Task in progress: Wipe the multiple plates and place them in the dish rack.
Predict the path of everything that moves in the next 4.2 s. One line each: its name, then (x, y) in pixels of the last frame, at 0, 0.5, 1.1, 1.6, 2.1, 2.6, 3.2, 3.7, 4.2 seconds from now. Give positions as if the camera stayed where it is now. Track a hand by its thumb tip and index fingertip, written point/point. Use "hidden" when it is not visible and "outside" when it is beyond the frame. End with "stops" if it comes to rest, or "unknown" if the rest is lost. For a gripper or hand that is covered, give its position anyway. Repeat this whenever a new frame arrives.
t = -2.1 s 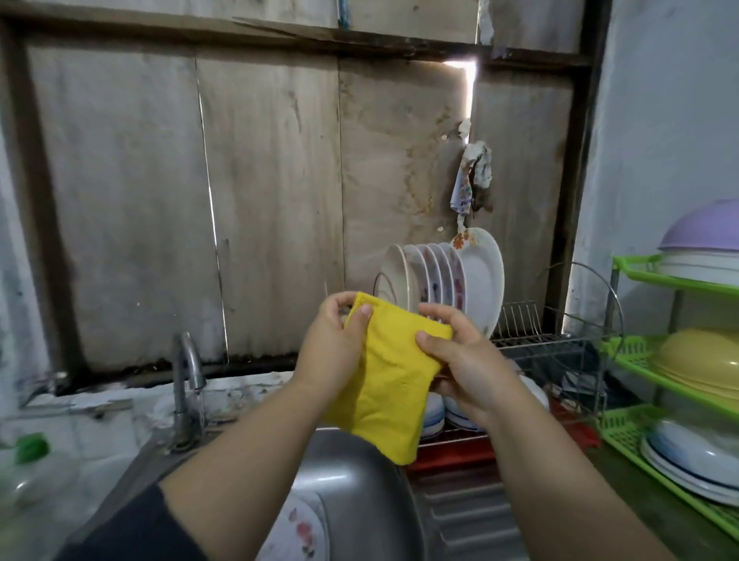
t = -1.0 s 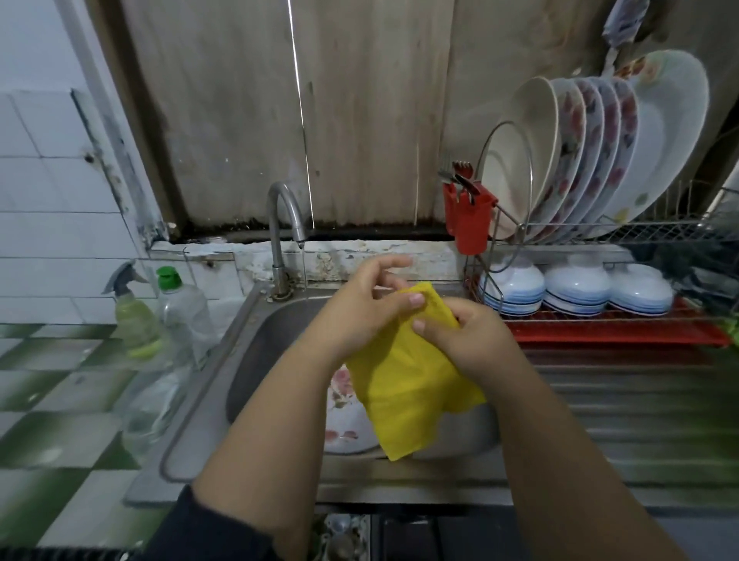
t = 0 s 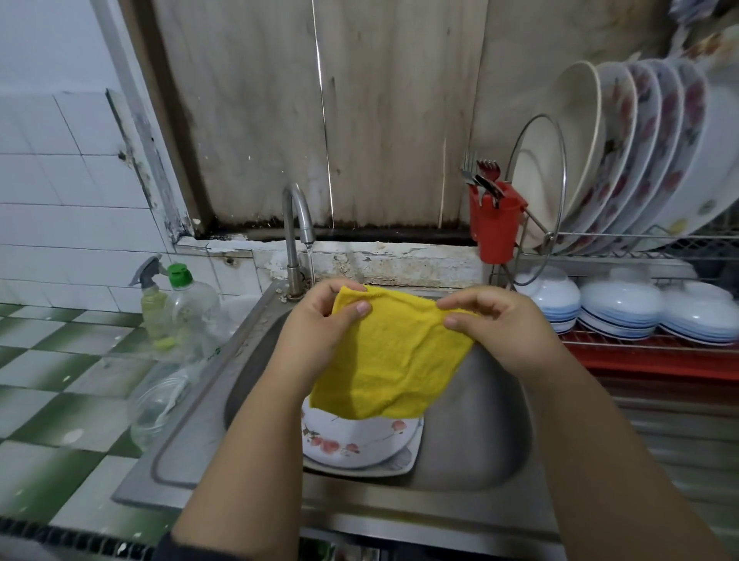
yellow cloth: (388, 352) (379, 333) (371, 325) (381, 327) (388, 336) (384, 369) (385, 340) (390, 320) (392, 351)
left hand: (368, 300)/(367, 291) (375, 282)/(371, 276) (346, 267)/(348, 266) (346, 275)/(344, 271) (349, 265)/(357, 279) (351, 331)/(361, 326) (364, 328)/(345, 330) (365, 303)/(361, 310) (411, 321)/(401, 329)
right hand: (438, 320)/(437, 302) (434, 314)/(433, 295) (431, 289)/(432, 286) (428, 273)/(433, 277) (425, 263)/(411, 275) (397, 337)/(404, 327) (414, 319)/(415, 318) (429, 281)/(433, 275) (409, 299)/(370, 329)

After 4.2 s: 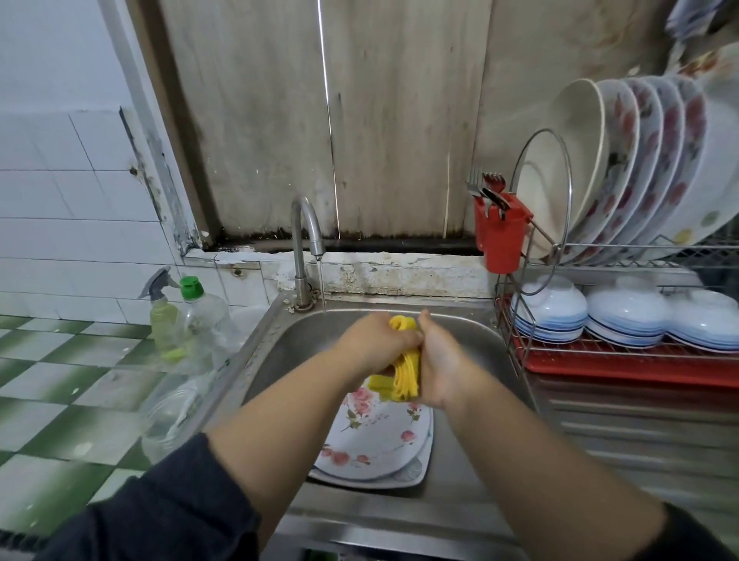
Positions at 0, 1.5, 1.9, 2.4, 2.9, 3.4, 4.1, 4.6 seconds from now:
yellow cloth: (402, 361) hidden hidden (429, 404) (430, 400) (442, 379) (407, 359) (419, 343)
round white plate with red roses: (367, 423) (360, 420) (358, 413) (355, 404) (360, 383) (385, 336) (405, 356) (413, 365)
left hand: (421, 332)/(411, 340) (315, 439)/(288, 426) unknown

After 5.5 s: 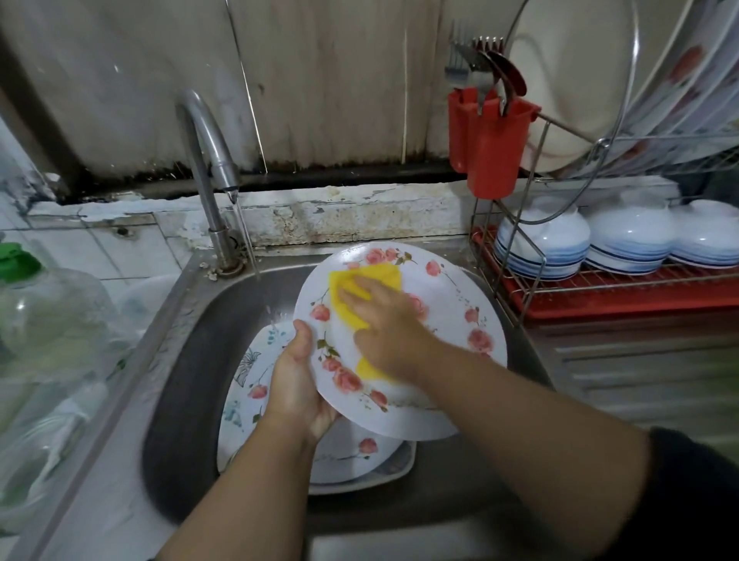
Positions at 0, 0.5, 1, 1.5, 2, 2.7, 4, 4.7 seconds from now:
yellow cloth: (365, 307) (368, 288) (434, 344) (443, 310) (420, 289) (425, 272) (491, 323) (402, 245)
round white plate with red roses: (400, 340) (404, 340) (398, 318) (429, 275) (426, 259) (412, 230) (329, 278) (349, 320)
left hand: (307, 314)/(356, 309) (306, 310)/(355, 307) (293, 304)/(340, 294) (363, 270)/(385, 248) (395, 252)/(383, 228) (411, 239)/(385, 220) (197, 297)/(204, 295) (206, 291)/(235, 315)
right hand: (353, 326)/(335, 286) (353, 299)/(342, 259) (480, 390)/(417, 338) (482, 360)/(430, 279) (430, 361)/(391, 249) (440, 342)/(398, 230) (471, 265)/(449, 271) (382, 267)/(366, 213)

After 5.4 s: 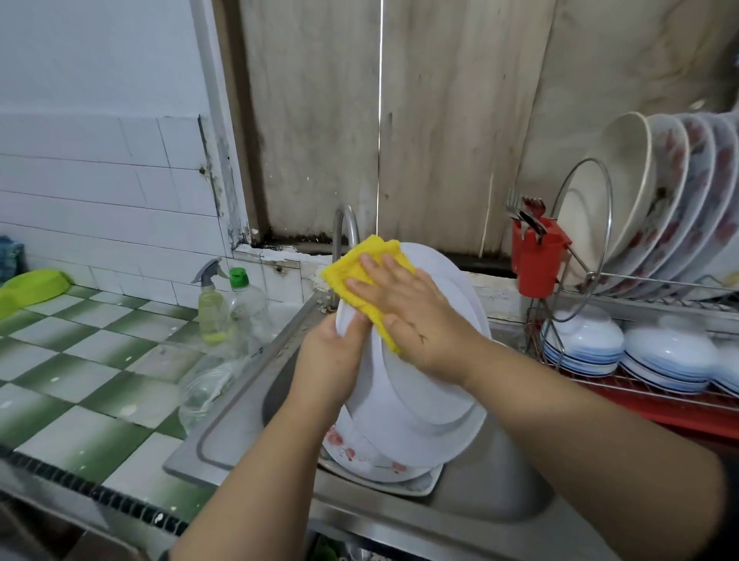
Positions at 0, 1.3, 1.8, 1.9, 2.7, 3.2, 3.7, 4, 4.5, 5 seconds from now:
yellow cloth: (369, 283) (440, 373) (438, 372) (455, 359) (474, 339) (462, 408) (472, 473) (505, 491) (663, 431) outside
round white plate with red roses: (413, 353) (413, 287) (418, 281) (422, 279) (418, 303) (404, 336) (467, 370) (542, 392) outside outside
left hand: (364, 303)/(367, 326) (383, 320)/(392, 323) (380, 296)/(401, 304) (374, 276)/(399, 292) (403, 332)/(416, 354) (408, 386)/(422, 359) (442, 413)/(449, 430) (494, 406)/(520, 406) (644, 336)/(691, 367) outside
right hand: (383, 310)/(351, 269) (440, 339)/(427, 343) (443, 335)/(422, 325) (471, 330)/(454, 331) (470, 292)/(429, 279) (461, 358)/(431, 347) (489, 434)/(488, 385) (562, 478)/(566, 427) outside outside

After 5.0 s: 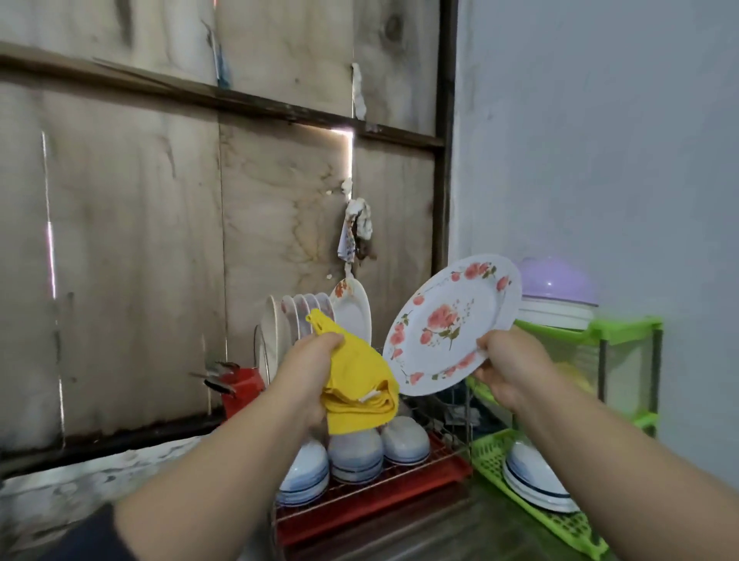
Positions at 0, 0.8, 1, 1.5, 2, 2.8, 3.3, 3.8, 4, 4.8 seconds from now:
yellow cloth: (356, 377) (346, 344) (346, 345) (352, 360) (295, 433) outside outside outside outside outside
round white plate with red roses: (451, 324) (378, 324) (376, 327) (386, 329) (387, 333) hidden hidden hidden hidden hidden
left hand: (342, 337)/(346, 341) (337, 303)/(342, 306) (336, 305)/(341, 308) (340, 316)/(332, 314) (277, 391)/(289, 387) outside unknown
right hand: (481, 346)/(472, 322) (376, 333)/(384, 315) (372, 340)/(373, 322) (387, 347)/(385, 341) (302, 420)/(286, 411) outside outside outside outside outside

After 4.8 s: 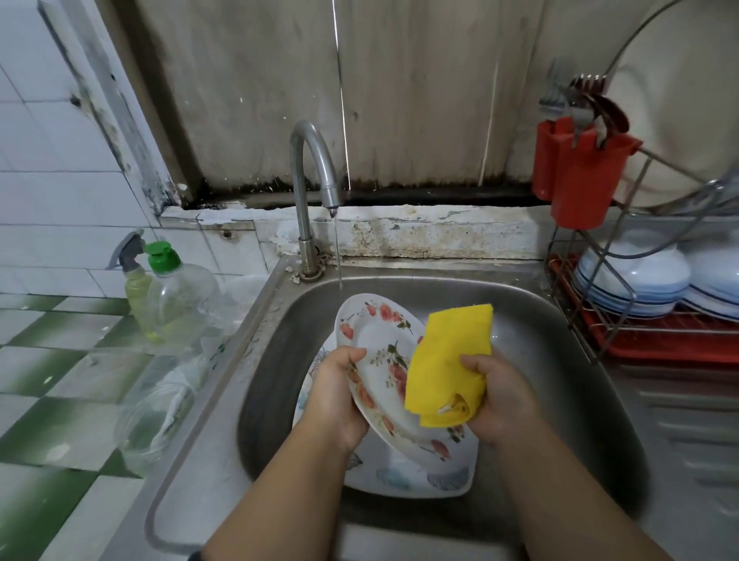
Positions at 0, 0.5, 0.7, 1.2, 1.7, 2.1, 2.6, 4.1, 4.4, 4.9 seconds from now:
yellow cloth: (450, 364) (479, 348) (479, 350) (465, 323) (479, 411) (429, 357) (432, 335) (517, 335) (507, 330) (502, 361)
round white plate with red roses: (404, 382) (412, 341) (417, 337) (448, 373) (424, 363) (456, 378) (464, 381) (465, 275) (467, 269) (448, 292)
left hand: (370, 353)/(398, 339) (407, 300)/(426, 286) (417, 297)/(439, 288) (381, 327)/(423, 331) (364, 331)/(401, 328) (376, 331)/(423, 338) (377, 333)/(423, 340) (472, 272)/(499, 258) (490, 304)/(493, 284) (410, 277)/(446, 270)
right hand: (454, 357)/(453, 331) (476, 348)/(476, 309) (473, 350)/(473, 312) (453, 356)/(447, 303) (496, 429)/(461, 407) (423, 360)/(403, 333) (423, 349)/(406, 309) (535, 388)/(503, 293) (509, 376)/(487, 286) (553, 413)/(493, 340)

